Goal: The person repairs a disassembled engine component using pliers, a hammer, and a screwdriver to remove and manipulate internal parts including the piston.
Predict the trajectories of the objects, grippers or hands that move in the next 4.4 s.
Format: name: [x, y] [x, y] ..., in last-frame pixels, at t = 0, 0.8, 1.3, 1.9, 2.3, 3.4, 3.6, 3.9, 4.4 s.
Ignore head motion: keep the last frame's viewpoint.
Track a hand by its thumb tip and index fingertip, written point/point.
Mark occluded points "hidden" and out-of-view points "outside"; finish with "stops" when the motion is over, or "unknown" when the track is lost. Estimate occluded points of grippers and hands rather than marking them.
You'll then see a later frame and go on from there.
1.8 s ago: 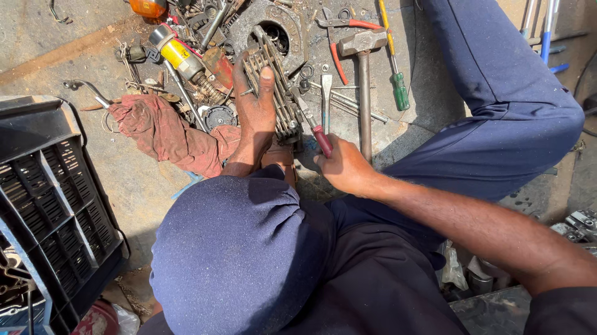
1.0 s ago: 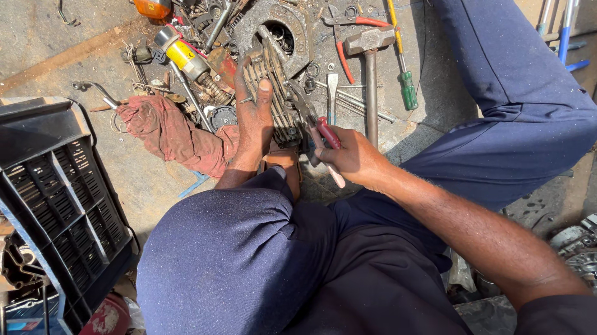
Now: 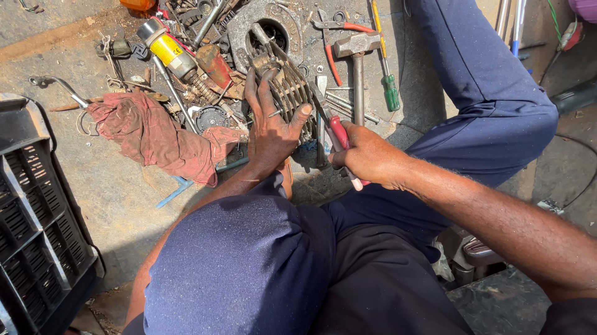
finned metal cylinder head: [287, 87] [280, 100] [258, 50] [252, 26] [256, 29] [288, 13] [293, 12] [293, 18] [287, 16]
combination pliers with dark red handles: [330, 123] [330, 147] [311, 97] [303, 97] [309, 110] [329, 103] stops
left hand: [309, 107]/[270, 70] [260, 68]/[244, 53] outside [259, 3]/outside [274, 31]/outside [314, 31]/outside stops
right hand: [329, 158]/[331, 146] [328, 178]/[333, 158] [313, 133]/[314, 105] [304, 131]/[308, 92] [307, 145]/[308, 122] [320, 129]/[327, 109] [320, 128]/[326, 108] [321, 134]/[324, 104] [307, 134]/[328, 141]

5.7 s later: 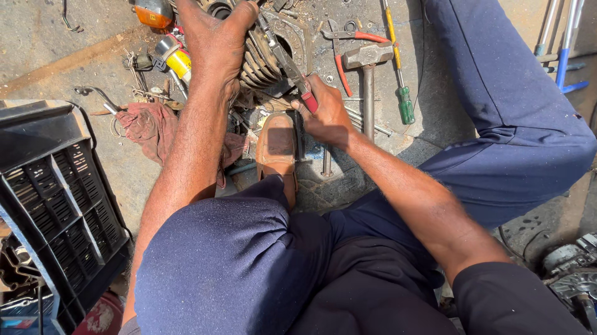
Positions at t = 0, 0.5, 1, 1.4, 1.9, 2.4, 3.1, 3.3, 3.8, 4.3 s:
finned metal cylinder head: [252, 48] [260, 44] [268, 41] [278, 35] [275, 34] [275, 31] [277, 33] [272, 40] [241, 51] [260, 58]
combination pliers with dark red handles: [304, 91] [319, 101] [328, 98] [337, 95] [334, 101] [337, 98] [339, 102] [333, 103] [328, 136] [326, 120]
left hand: [250, 11]/outside [266, 14]/outside [282, 16]/outside [305, 21]/outside [299, 19]/outside [296, 16]/outside [303, 23]/outside [292, 19]/outside [225, 29]/outside [268, 36]/[202, 8]
right hand: [295, 103]/[301, 84] [306, 126]/[322, 113] [332, 136]/[345, 128] [342, 132]/[348, 129] [320, 134]/[335, 129] [315, 116]/[336, 115] [323, 136]/[342, 141] [321, 132]/[338, 127] [316, 165]/[321, 154] [316, 146]/[323, 145]

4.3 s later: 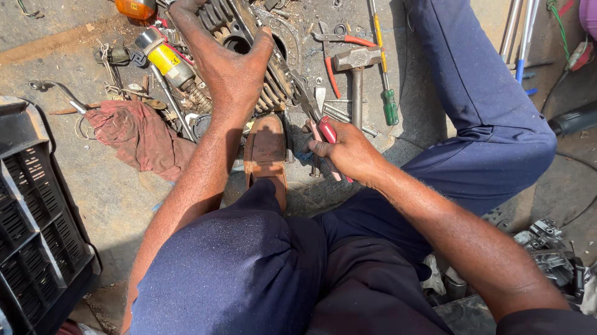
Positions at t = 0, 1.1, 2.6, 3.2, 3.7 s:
finned metal cylinder head: [254, 56] [277, 46] [284, 47] [258, 57] [261, 50]
combination pliers with dark red handles: [319, 121] [336, 111] [339, 111] [313, 97] [319, 99]
left hand: [262, 34]/[194, 0] [302, 32]/[251, 1] [305, 29]/outside [256, 5]/outside [256, 12]/outside
right hand: [311, 146]/[316, 146] [327, 143]/[339, 132] [322, 140]/[337, 138] [299, 115]/[313, 96] [312, 132]/[329, 122]

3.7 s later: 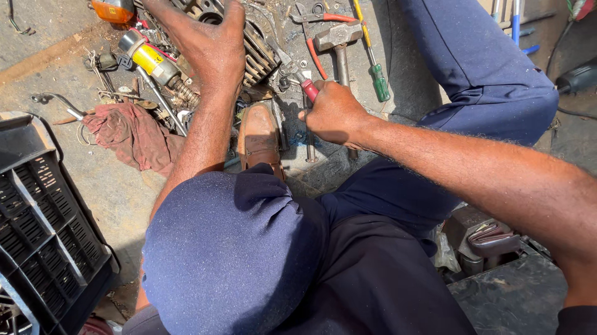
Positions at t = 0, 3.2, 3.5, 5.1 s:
finned metal cylinder head: [239, 39] [221, 34] [225, 49] hidden
combination pliers with dark red handles: [304, 82] [338, 113] [328, 97] [310, 101]
left hand: [229, 1]/outside outside [211, 6]/outside unknown
right hand: [300, 116]/[317, 104] [320, 135]/[326, 132] [313, 129]/[306, 112] [313, 139]/[313, 97]

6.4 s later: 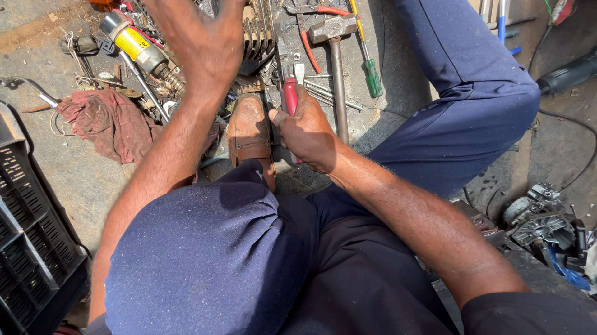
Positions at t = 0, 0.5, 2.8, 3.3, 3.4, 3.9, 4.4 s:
finned metal cylinder head: [254, 26] [243, 24] hidden hidden hidden [241, 14] [244, 4]
combination pliers with dark red handles: [286, 82] [262, 75] [240, 82] [240, 82] [241, 83] [238, 80] [237, 75]
left hand: [225, 5]/outside [252, 153]/[243, 134] [248, 107]/[227, 97] [250, 103]/[229, 102] [255, 110]/[229, 103] [242, 111]/[227, 95] [239, 106]/[224, 95]
right hand: [271, 113]/[279, 90] [236, 83]/[242, 90] unknown

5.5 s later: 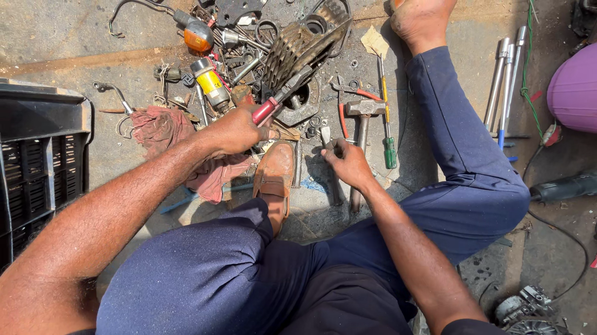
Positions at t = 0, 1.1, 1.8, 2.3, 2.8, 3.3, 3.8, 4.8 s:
finned metal cylinder head: [304, 48] [246, 68] [247, 68] [243, 67] [248, 76] [259, 79] [280, 106] [274, 108]
combination pliers with dark red handles: [275, 100] [237, 121] [236, 122] [238, 123] [234, 129] [233, 120] hidden hidden
left hand: [272, 136]/[262, 131] [239, 136]/[257, 136] [235, 129]/[262, 128] [255, 148]/[237, 133] [254, 155]/[225, 135] [243, 139]/[222, 122] [246, 129]/[228, 100] [229, 114]/[237, 80]
right hand: [322, 152]/[331, 149] [289, 134]/[293, 130] [279, 142]/[283, 136] [259, 81]/[260, 26] [247, 75]/[250, 43] [279, 76]/[289, 56] [300, 119]/[328, 110] [295, 87]/[305, 73]

